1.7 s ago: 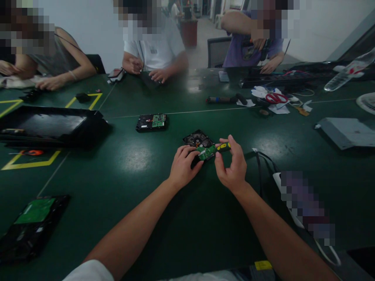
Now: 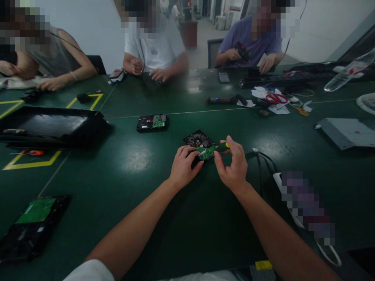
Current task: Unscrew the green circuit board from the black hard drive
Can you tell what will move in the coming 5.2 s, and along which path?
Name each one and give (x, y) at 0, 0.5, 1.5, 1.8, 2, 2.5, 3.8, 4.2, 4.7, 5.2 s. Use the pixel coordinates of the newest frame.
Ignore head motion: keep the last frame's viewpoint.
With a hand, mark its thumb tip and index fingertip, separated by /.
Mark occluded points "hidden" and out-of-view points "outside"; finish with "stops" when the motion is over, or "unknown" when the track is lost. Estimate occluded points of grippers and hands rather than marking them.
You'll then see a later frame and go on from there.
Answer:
yellow and black screwdriver: (223, 148) (222, 145) (229, 158) (228, 159) (236, 156) (238, 160) hidden hidden (232, 159) (233, 163)
black hard drive: (200, 146) (199, 145) (202, 146) (201, 146) (201, 146) (201, 146) (202, 147) (202, 147) (201, 146) (209, 151)
right hand: (217, 153)/(228, 136) (219, 154)/(230, 137) (222, 155)/(221, 147) (222, 154)/(221, 148) (229, 149)/(230, 148) (231, 151)/(229, 147) (227, 152)/(227, 154) (227, 153)/(226, 154) (224, 152)/(223, 153) (222, 152)/(221, 153)

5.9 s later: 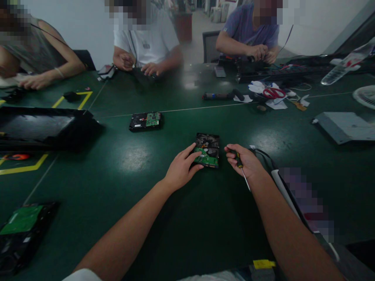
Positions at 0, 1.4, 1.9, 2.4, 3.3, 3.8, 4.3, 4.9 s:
yellow and black screwdriver: (240, 163) (242, 163) (237, 167) (229, 164) stops
green circuit board: (206, 158) (206, 158) (206, 158) (206, 158) (201, 156) (202, 158) (200, 157) (199, 144)
left hand: (201, 165)/(202, 152) (201, 166)/(201, 152) (199, 162)/(198, 149) (199, 162)/(199, 150) (199, 161)/(199, 150) (198, 162)/(198, 150) (197, 161)/(197, 149) (196, 160)/(193, 145)
right hand: (227, 146)/(231, 146) (228, 146)/(228, 143) (221, 150)/(222, 147) (213, 160)/(214, 159) (213, 159)/(214, 158) (214, 156)/(215, 156) (215, 155)/(217, 154) (215, 152)/(219, 152)

